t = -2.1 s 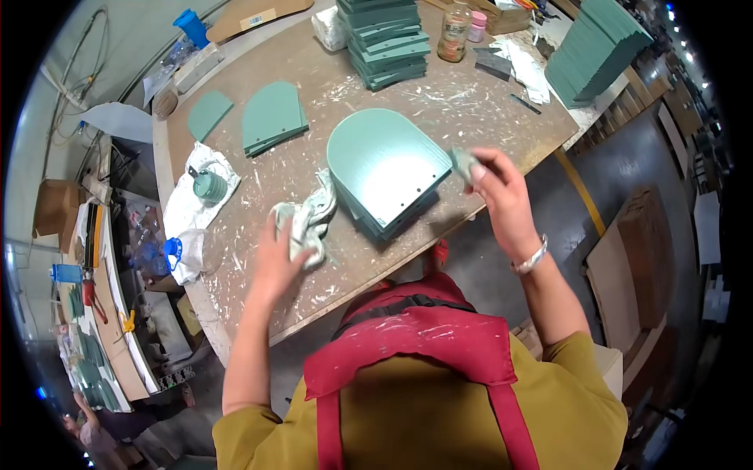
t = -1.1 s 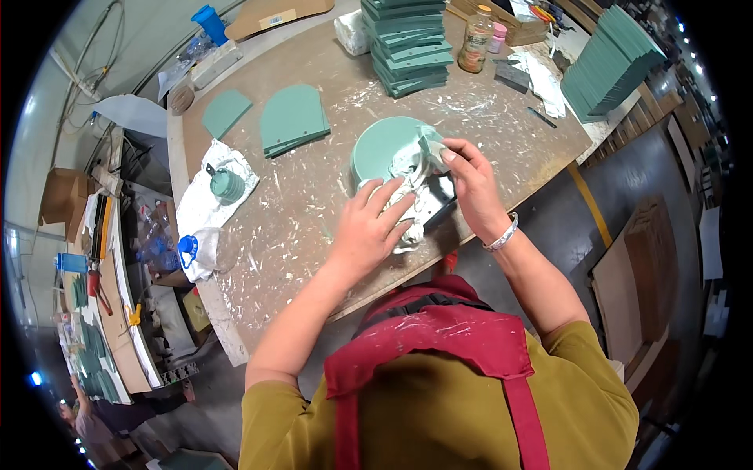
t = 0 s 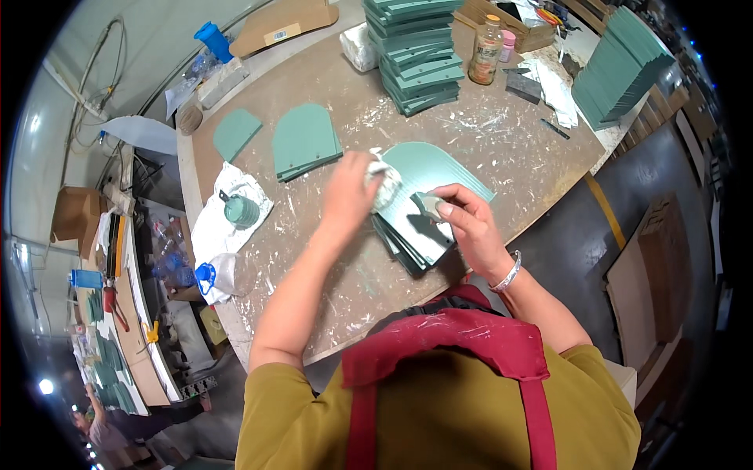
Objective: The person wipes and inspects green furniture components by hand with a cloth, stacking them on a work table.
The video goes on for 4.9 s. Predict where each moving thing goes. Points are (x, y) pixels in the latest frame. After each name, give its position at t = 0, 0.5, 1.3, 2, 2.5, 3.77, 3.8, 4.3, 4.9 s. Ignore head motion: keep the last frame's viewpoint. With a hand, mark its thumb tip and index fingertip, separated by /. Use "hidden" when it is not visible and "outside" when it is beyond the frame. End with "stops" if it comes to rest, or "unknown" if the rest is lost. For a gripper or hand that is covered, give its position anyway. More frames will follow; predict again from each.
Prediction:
stained white wiping cloth: (382, 181) (405, 151) (453, 158) (481, 148) (431, 221) (340, 284) (340, 284) (340, 284) (335, 260)
small green sanding sponge: (428, 206) (423, 214) (411, 223) (412, 221) (389, 139) (368, 230) (368, 231) (371, 241) (371, 179)
green arched panel: (428, 197) (428, 183) (445, 191) (453, 196) (413, 198) (422, 208) (421, 209) (420, 208) (415, 211)
left hand: (381, 176)/(373, 161) (403, 139)/(392, 132) (455, 158)/(444, 146) (477, 140)/(471, 128) (459, 228)/(470, 195) (466, 236)/(460, 205) (465, 234)/(460, 202) (460, 237)/(459, 202) (339, 267)/(319, 263)
right hand: (443, 206)/(431, 196) (432, 218)/(424, 203) (414, 230)/(411, 215) (416, 229)/(411, 211) (401, 129)/(389, 132) (378, 218)/(357, 224) (379, 223)/(359, 231) (379, 233)/(364, 246) (378, 168)/(365, 172)

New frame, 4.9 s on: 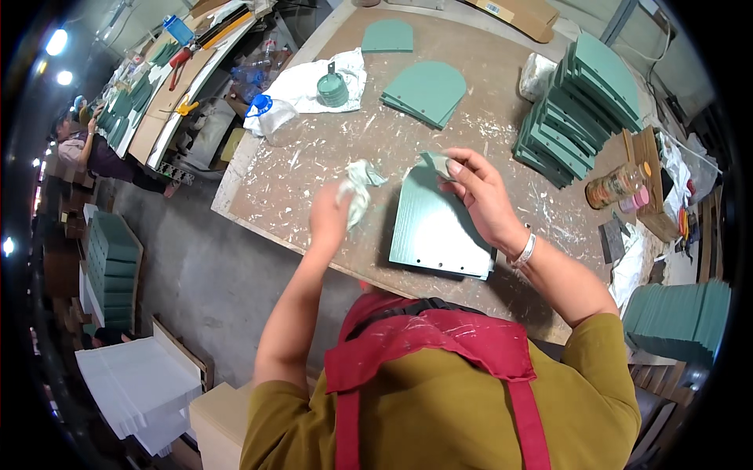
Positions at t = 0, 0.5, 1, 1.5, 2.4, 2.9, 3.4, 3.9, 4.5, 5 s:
small green sanding sponge: (439, 164) (442, 163) (518, 150) (543, 180) (431, 163) (403, 166) (398, 176) (507, 157) (422, 161) (413, 167)
green arched panel: (441, 220) (441, 220) (447, 212) (439, 190) (441, 206) (443, 208) (445, 205) (447, 202) (449, 213) (448, 216)
left hand: (355, 197)/(346, 179) (357, 174)/(350, 163) (469, 281)/(485, 221) (415, 204)/(412, 171) (396, 197)/(402, 196) (409, 201)/(411, 197) (407, 204)/(413, 200) (398, 197)/(401, 195) (403, 226)/(400, 223) (404, 227)/(400, 224)
right hand: (452, 163)/(441, 157) (456, 165)/(448, 156) (534, 158)/(523, 147) (560, 191)/(548, 179) (438, 168)/(436, 151) (405, 172)/(402, 157) (406, 183)/(406, 169) (517, 157)/(512, 149) (428, 165)/(424, 151) (427, 172)/(422, 157)

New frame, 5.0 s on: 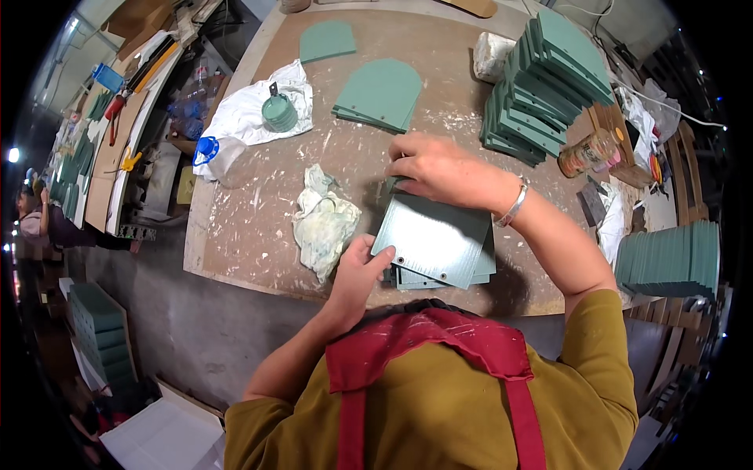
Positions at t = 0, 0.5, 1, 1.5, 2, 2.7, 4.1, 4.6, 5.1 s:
small green sanding sponge: (389, 188) (388, 198) (414, 156) (403, 178) (439, 153) (491, 157) (487, 178) (493, 200) (502, 244)
green arched panel: (434, 228) (435, 228) (436, 227) (431, 228) (431, 224) (451, 214) stops
left hand: (392, 250)/(386, 247) (392, 252)/(388, 250) (398, 216)/(397, 209) (397, 220)/(394, 217) (393, 222)/(388, 218) (407, 223)/(402, 174) (443, 256)/(461, 216) (441, 254)/(458, 214) (440, 251)/(457, 209)
right hand: (406, 191)/(397, 174) (402, 205)/(391, 188) (417, 169)/(410, 138) (406, 185)/(408, 169) (438, 157)/(445, 147) (504, 158)/(497, 154) (491, 184)/(496, 178) (498, 210)/(502, 197) (506, 260)/(512, 242)

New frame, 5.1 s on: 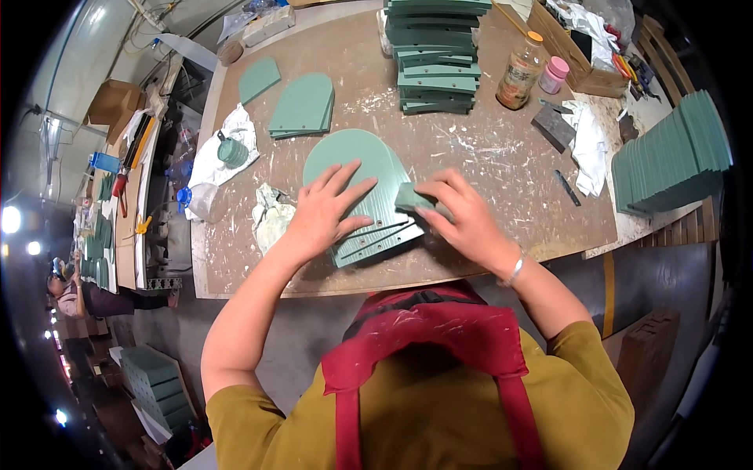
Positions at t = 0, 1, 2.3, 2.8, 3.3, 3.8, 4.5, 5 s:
stained white wiping cloth: (271, 217) (271, 217) (386, 221) (310, 234) (329, 185) (303, 162) (380, 132) (434, 178)
small green sanding sponge: (412, 199) (315, 277) (379, 135) (370, 145) (368, 151) (322, 197) (312, 209) (307, 208)
green arched panel: (356, 188) (366, 194) (357, 192) (357, 192) (355, 197) (359, 195) (368, 196) (371, 198)
left hand: (367, 224)/(370, 182) (361, 203)/(375, 169) (389, 257)/(408, 231) (305, 259)/(318, 238) (339, 196)/(328, 155) (308, 158)/(315, 145) (383, 131)/(384, 118) (429, 182)/(437, 166)
right hand: (423, 213)/(423, 193) (322, 292)/(320, 271) (388, 135)/(379, 138) (379, 139)/(377, 136) (375, 146)/(376, 140) (327, 204)/(332, 184) (308, 217)/(319, 202) (301, 216)/(313, 196)

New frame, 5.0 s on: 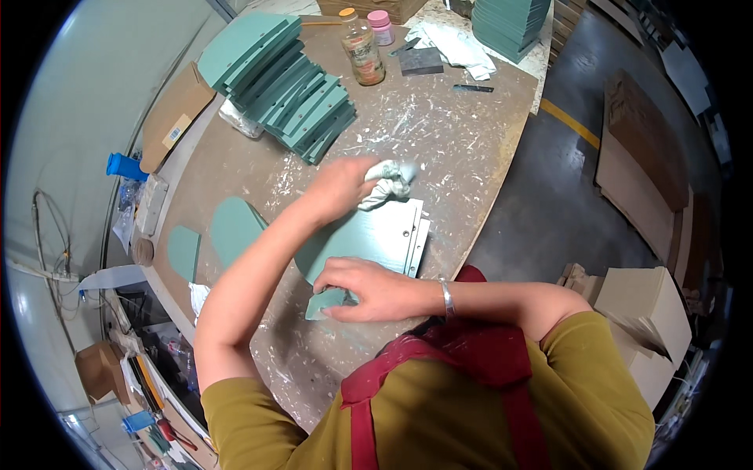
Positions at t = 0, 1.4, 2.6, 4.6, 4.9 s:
stained white wiping cloth: (387, 182) (337, 337) stops
small green sanding sponge: (326, 303) (415, 157) (409, 172) (306, 287) (296, 263)
green arched panel: (362, 244) (308, 255) (233, 231) stops
green arched panel: hidden (373, 240) (358, 249) (364, 256) (360, 251)
left hand: (387, 190)/(378, 173) (261, 275)/(271, 275) (409, 295)/(390, 257) (426, 249)/(398, 223) (427, 249)/(398, 223)
right hand: (328, 314)/(320, 290) (435, 149)/(417, 147) (424, 162)/(408, 162) (316, 275)/(310, 283) (297, 257)/(288, 259)

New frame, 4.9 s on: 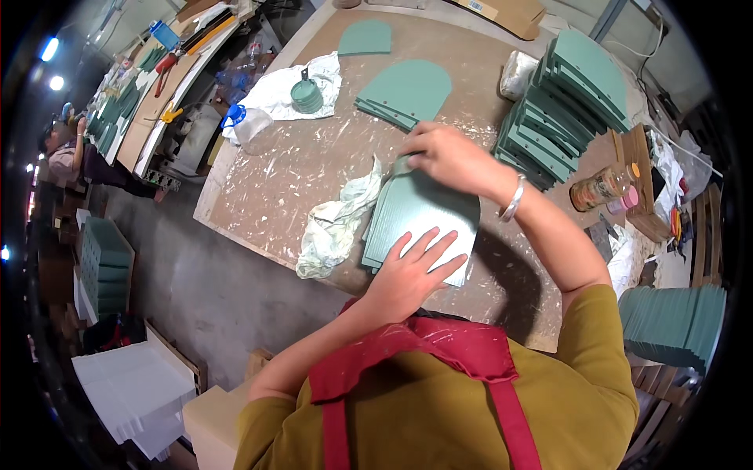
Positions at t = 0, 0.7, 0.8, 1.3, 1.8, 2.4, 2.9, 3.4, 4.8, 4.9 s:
small green sanding sponge: (405, 164) (454, 164) (468, 175) (480, 205) (479, 229) (475, 281) (472, 250) (469, 275) (375, 278) (402, 275)
left hand: (440, 288)/(463, 257) (441, 286)/(464, 256) (440, 285)/(462, 255) (430, 253)/(436, 209) (426, 251)/(437, 208) (423, 248)/(434, 206) (425, 249)/(436, 207) (423, 248)/(436, 207) (428, 236)/(462, 220) (430, 239)/(466, 223)
right hand: (412, 165)/(405, 155) (456, 165)/(456, 156) (477, 178)/(477, 170) (485, 214)/(489, 202) (482, 246)/(487, 225) (481, 292)/(484, 267) (476, 266)/(479, 243) (477, 290)/(475, 267) (366, 284)/(386, 271) (391, 283)/(413, 275)

